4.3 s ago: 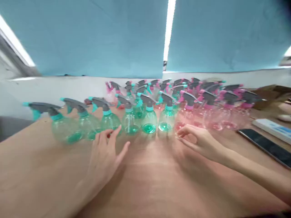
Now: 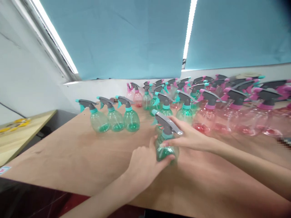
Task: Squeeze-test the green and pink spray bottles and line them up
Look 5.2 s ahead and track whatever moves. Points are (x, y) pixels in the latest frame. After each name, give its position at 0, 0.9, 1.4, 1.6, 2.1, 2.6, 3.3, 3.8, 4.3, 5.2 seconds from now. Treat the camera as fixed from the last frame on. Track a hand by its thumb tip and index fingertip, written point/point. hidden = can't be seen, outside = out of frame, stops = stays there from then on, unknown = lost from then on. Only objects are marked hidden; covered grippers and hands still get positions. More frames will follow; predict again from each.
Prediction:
green spray bottle with grey and teal trigger: (166, 145) (242, 140) (232, 132) (232, 131) (235, 130) (235, 130) (231, 131) (231, 130) (230, 131) (233, 131)
left hand: (172, 155)/(157, 139) (207, 154)/(206, 145) (203, 153)/(204, 140) stops
right hand: (162, 145)/(160, 124) (236, 128)/(232, 123) (224, 122)/(211, 112) (227, 123)/(213, 113) (228, 123)/(231, 124) (230, 125)/(226, 120) (218, 122)/(218, 119) (224, 122)/(212, 113) (223, 124)/(210, 111) (227, 122)/(241, 125)

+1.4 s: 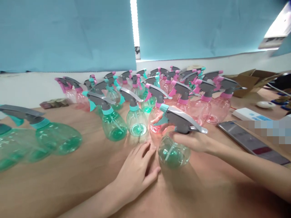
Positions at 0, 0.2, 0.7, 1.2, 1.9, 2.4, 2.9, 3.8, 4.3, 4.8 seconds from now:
right hand: (168, 134)/(153, 122) (171, 134)/(156, 123) (171, 135)/(172, 138) (173, 137)/(166, 134) (161, 135)/(161, 132) (167, 133)/(153, 124) (168, 136)/(152, 121) (170, 134)/(182, 137) (167, 136)/(159, 132) (170, 134)/(155, 124)

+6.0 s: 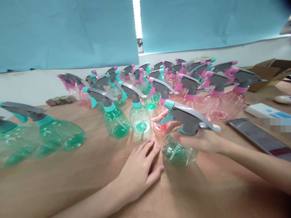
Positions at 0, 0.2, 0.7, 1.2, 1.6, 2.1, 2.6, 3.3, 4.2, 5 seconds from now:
right hand: (176, 134)/(161, 122) (176, 134)/(162, 129) (180, 135)/(192, 136) (173, 132)/(161, 124) (173, 133)/(166, 129) (173, 133)/(169, 128) (172, 133)/(172, 130) (177, 135)/(180, 139) unknown

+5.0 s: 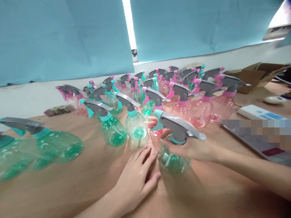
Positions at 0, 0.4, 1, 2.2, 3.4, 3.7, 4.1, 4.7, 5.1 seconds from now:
green spray bottle with grey and teal trigger: (176, 151) (175, 151) (176, 151) (174, 151) (90, 177) (82, 154) (84, 143) (85, 138) (85, 138)
green spray bottle with grey and teal trigger: (112, 127) (112, 127) (112, 127) (112, 127) (112, 127) (112, 127) (112, 127) (112, 133) (113, 143)
right hand: (164, 140)/(156, 137) (164, 141)/(158, 139) (164, 142)/(153, 135) (161, 142)/(145, 125) (51, 199)/(59, 153) (108, 146)/(113, 136) (106, 139)/(116, 118) (99, 139)/(115, 121) (100, 151)/(115, 133)

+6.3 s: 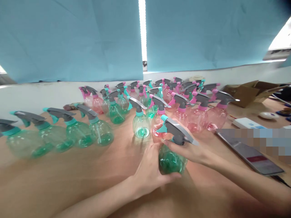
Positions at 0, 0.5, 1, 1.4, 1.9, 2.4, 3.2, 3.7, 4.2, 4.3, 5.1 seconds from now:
green spray bottle with grey and teal trigger: (174, 153) (168, 144) stops
left hand: (180, 178)/(168, 143) (151, 164)/(151, 144) (151, 163)/(151, 150) (151, 164)/(151, 149) (151, 164)/(151, 149) stops
right hand: (165, 140)/(163, 131) (165, 137)/(161, 132) (165, 137)/(163, 138) (161, 136)/(153, 129) (161, 134)/(152, 127) (162, 133)/(159, 130) (163, 136)/(163, 136) (165, 137)/(169, 139) (162, 136)/(152, 125) (162, 135)/(152, 122) (162, 135)/(152, 122)

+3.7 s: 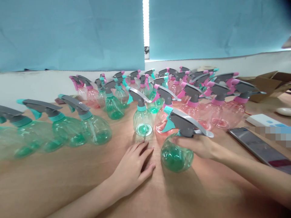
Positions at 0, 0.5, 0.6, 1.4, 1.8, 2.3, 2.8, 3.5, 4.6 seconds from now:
right hand: (175, 139)/(181, 141) (171, 136)/(158, 122) (170, 136)/(158, 119) (171, 136)/(158, 118) (170, 136)/(158, 121) (172, 137)/(166, 134) (173, 137)/(169, 137) (172, 138)/(172, 141) (171, 136)/(167, 135)

